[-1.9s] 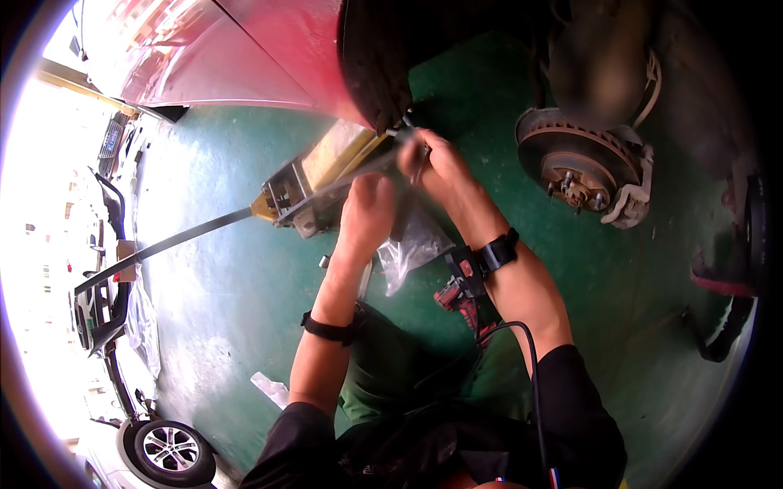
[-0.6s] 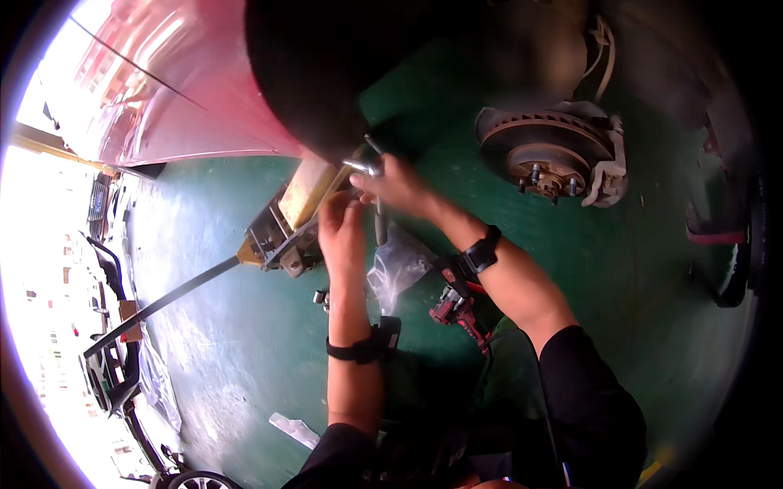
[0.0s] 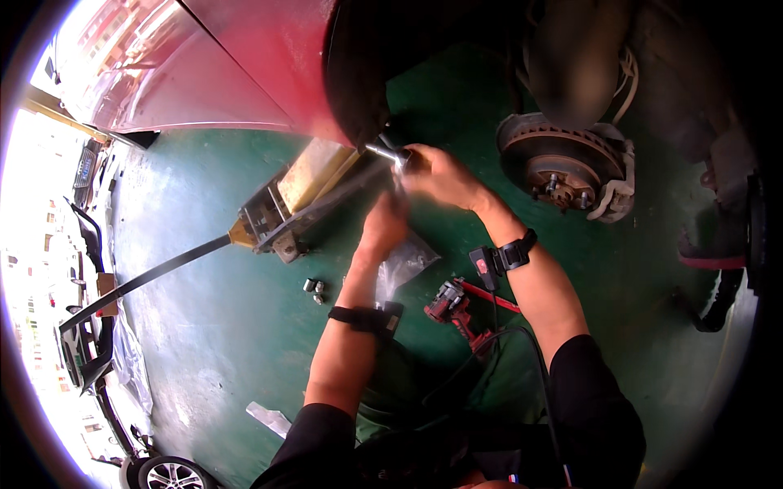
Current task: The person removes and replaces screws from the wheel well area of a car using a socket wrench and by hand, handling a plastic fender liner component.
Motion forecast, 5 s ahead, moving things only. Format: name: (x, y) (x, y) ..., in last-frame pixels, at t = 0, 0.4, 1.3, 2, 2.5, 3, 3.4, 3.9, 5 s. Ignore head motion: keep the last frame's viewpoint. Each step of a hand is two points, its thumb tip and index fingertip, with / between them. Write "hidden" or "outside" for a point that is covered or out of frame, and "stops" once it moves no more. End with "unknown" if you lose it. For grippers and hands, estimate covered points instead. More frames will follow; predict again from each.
chrome ratchet socket wrench: (398, 178) (399, 177) (393, 177) (383, 192) (388, 187) (385, 158) (390, 157) (386, 190) (382, 187)
left hand: (403, 201)/(397, 199) (407, 197)/(400, 198) (403, 194)/(400, 198) (310, 195)/(319, 191) (307, 195)/(315, 189) (295, 197)/(305, 190) (306, 192)/(311, 187) (319, 191)/(325, 186) (323, 194)/(326, 189)
right hand: (401, 176)/(394, 162) (408, 172)/(407, 154) (385, 167)/(402, 147) (374, 163)/(379, 156) (379, 164)/(376, 155) (381, 163)/(385, 148) (384, 156)/(391, 144) (380, 163)/(382, 153) (379, 158)/(384, 151)

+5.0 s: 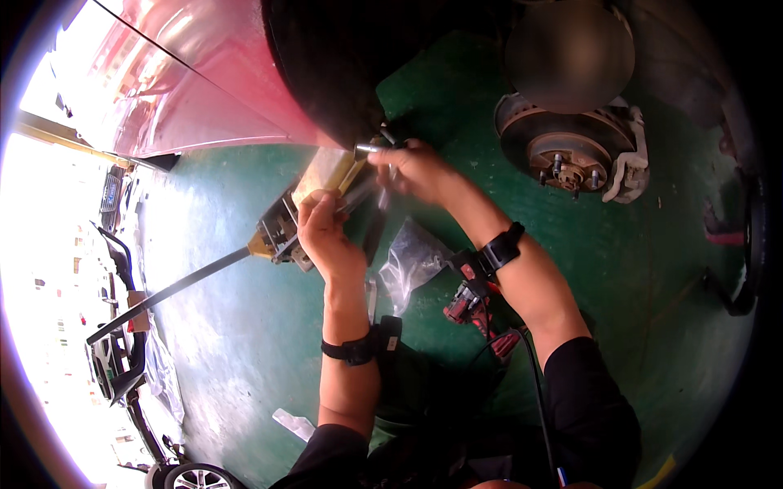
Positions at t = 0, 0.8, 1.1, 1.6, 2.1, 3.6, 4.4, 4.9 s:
chrome ratchet socket wrench: (387, 187) (398, 190) (392, 186) (391, 152) (392, 155) (394, 153) (391, 154) (386, 157)
left hand: (322, 198)/(325, 193) (343, 192)/(346, 190) (351, 192)/(354, 190) (367, 189)/(369, 188) (364, 190)/(364, 190) (489, 227)/(472, 207) (482, 218)/(465, 198) (458, 204)/(440, 191)
right hand: (380, 158)/(385, 151) (382, 156)/(383, 155) (381, 163)/(382, 153) (390, 152)/(393, 141) (385, 154)/(387, 144) (380, 148)/(390, 145) (381, 141)/(393, 139) (377, 151)/(392, 157)

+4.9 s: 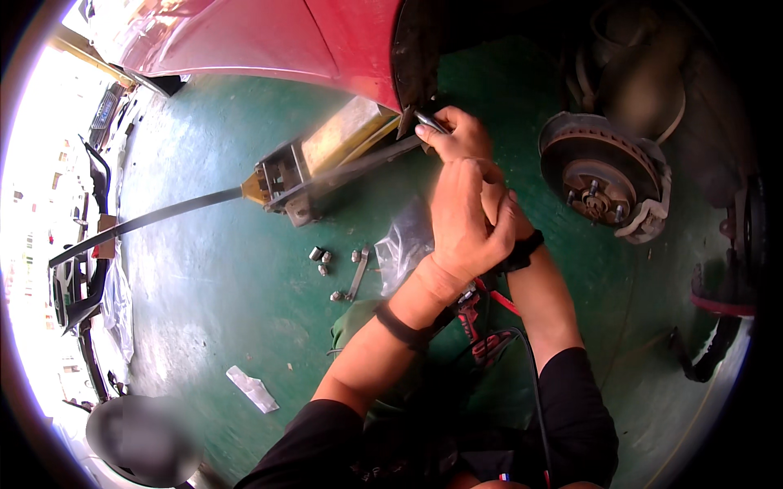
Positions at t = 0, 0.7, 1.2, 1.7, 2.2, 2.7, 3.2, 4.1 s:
chrome ratchet socket wrench: (440, 130) (436, 124) (450, 144) (443, 151) (444, 154) (488, 181) (522, 244) (522, 244)
small plastic fender liner piece: hidden hidden hidden (417, 116) (411, 115) (433, 128) (498, 133) (544, 170)
left hand: (507, 198)/(497, 180) (482, 185)/(471, 171) (472, 179)/(462, 164) (406, 140)/(387, 133) (413, 130)/(412, 129) (431, 140)/(434, 140) (481, 154)/(483, 149) (511, 182)/(524, 173)
right hand: (422, 122)/(434, 132) (430, 115)/(428, 127) (428, 114)/(421, 124) (420, 124)/(423, 124) (422, 122)/(419, 131) (471, 171)/(479, 175) (500, 197)/(508, 204) (558, 171)/(545, 179)

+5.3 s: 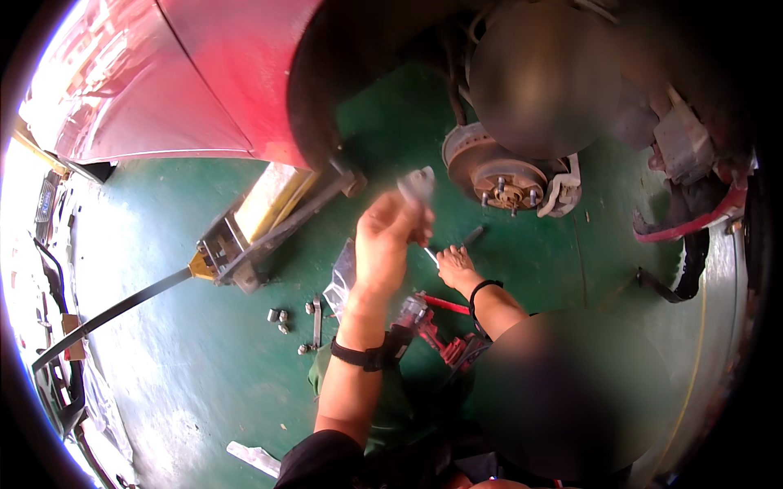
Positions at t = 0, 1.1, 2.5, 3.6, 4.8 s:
chrome ratchet socket wrench: (455, 254) (444, 243) (449, 246) (432, 247) (438, 220)
small plastic fender liner piece: (417, 186) (391, 177) (400, 179) stops
left hand: (413, 199)/(420, 207) (386, 196)/(384, 200) (389, 198)/(394, 195) (392, 201)/(389, 197) (393, 199)/(388, 202)
right hand: (440, 270)/(442, 257) (460, 166)/(463, 195) (441, 208)/(440, 212) (428, 208)/(434, 201) (428, 193)/(437, 194)

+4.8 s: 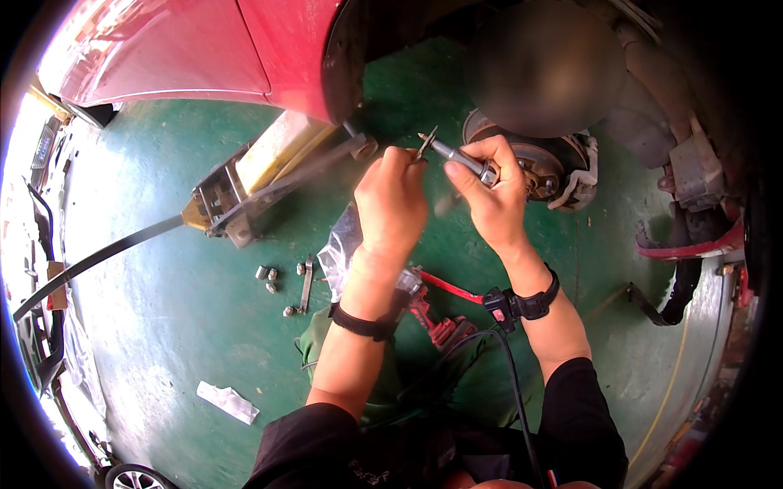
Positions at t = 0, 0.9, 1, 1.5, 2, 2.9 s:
chrome ratchet socket wrench: (471, 183) (461, 188) (460, 194) (460, 200) (457, 201) (453, 199)
right hand: (455, 159)/(463, 163) (461, 149)/(457, 146) (461, 148)/(459, 146) (455, 154)/(460, 148) (463, 143)/(457, 151) (456, 147)/(452, 149)

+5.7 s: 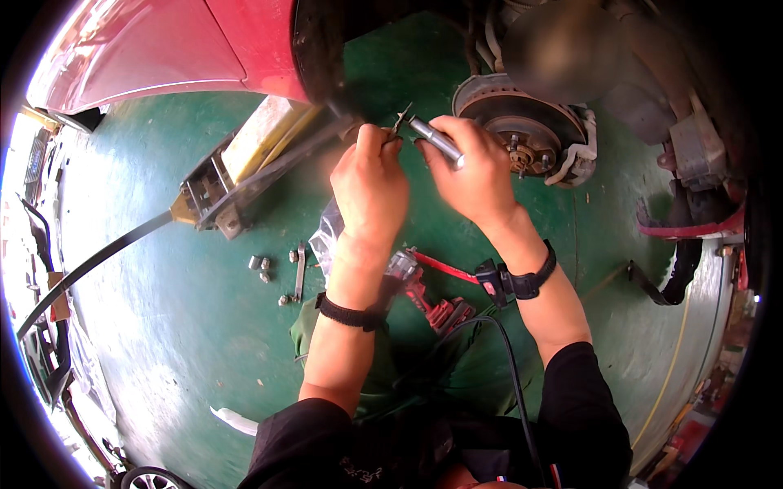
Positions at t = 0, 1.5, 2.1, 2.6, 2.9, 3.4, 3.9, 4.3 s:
chrome ratchet socket wrench: (450, 154) (452, 173) (462, 173) (463, 181) (464, 186) (463, 203) (466, 202) (471, 203)
small plastic fender liner piece: (401, 120) (402, 121) (392, 143) (424, 167) hidden hidden hidden hidden
small metal screw: (404, 116) (411, 118) (428, 119) (419, 138) (414, 149) hidden hidden hidden
left hand: (392, 143)/(387, 143) (397, 143)/(388, 143) (385, 153)/(379, 152) (413, 174)/(406, 163) (405, 127)/(419, 127) (398, 151)/(394, 145) (305, 283)/(304, 279) (286, 293)/(284, 285)
right hand: (424, 142)/(437, 133) (440, 129)/(433, 124) (456, 126)/(440, 119) unknown

